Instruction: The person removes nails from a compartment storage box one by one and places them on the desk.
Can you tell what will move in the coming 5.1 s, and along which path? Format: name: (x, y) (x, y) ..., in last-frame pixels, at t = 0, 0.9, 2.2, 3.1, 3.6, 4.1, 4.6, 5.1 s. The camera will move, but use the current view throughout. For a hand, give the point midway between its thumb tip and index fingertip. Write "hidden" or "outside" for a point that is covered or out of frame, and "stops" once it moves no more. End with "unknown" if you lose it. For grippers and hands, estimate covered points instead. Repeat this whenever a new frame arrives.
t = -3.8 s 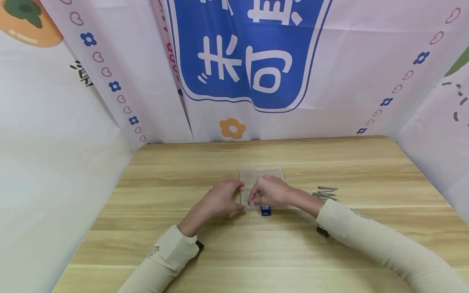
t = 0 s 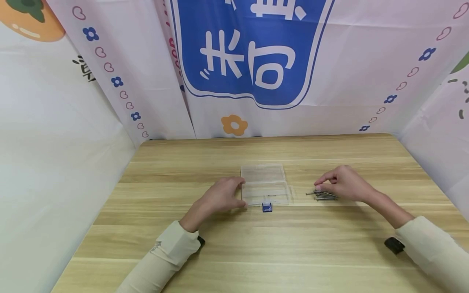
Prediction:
gray metal nail: (254, 204) (254, 204) hidden hidden (251, 202) (251, 201) (251, 200) (254, 194)
right hand: (309, 188) (278, 189) (246, 197) (245, 202) (243, 201) (243, 201) (243, 201) (248, 195)

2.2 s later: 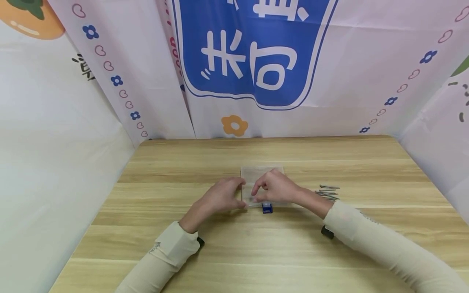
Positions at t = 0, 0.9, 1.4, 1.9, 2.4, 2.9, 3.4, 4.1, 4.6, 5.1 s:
gray metal nail: hidden hidden (251, 203) (251, 202) (251, 201) (254, 195) (273, 190) (306, 191) (324, 192) (328, 192)
right hand: (247, 198) (245, 203) (244, 202) (243, 202) (243, 202) (248, 196) (269, 191) (301, 193) (316, 195) (321, 195)

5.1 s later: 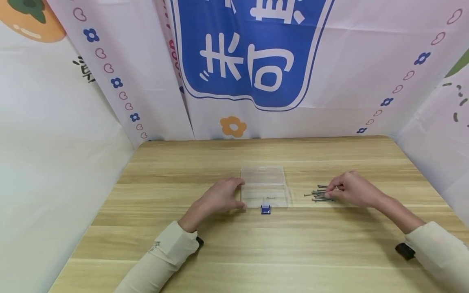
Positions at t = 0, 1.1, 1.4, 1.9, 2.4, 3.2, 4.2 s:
right hand: (319, 195) (293, 194) (283, 193) (270, 198) stops

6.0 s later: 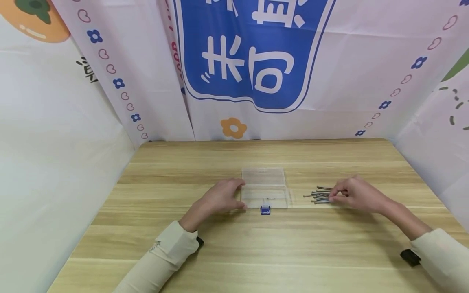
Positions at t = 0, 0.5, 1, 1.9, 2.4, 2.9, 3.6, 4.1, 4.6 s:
right hand: (323, 200) (320, 206) (318, 206) (290, 198) (272, 199) (266, 201) (264, 201) (265, 201) (269, 199)

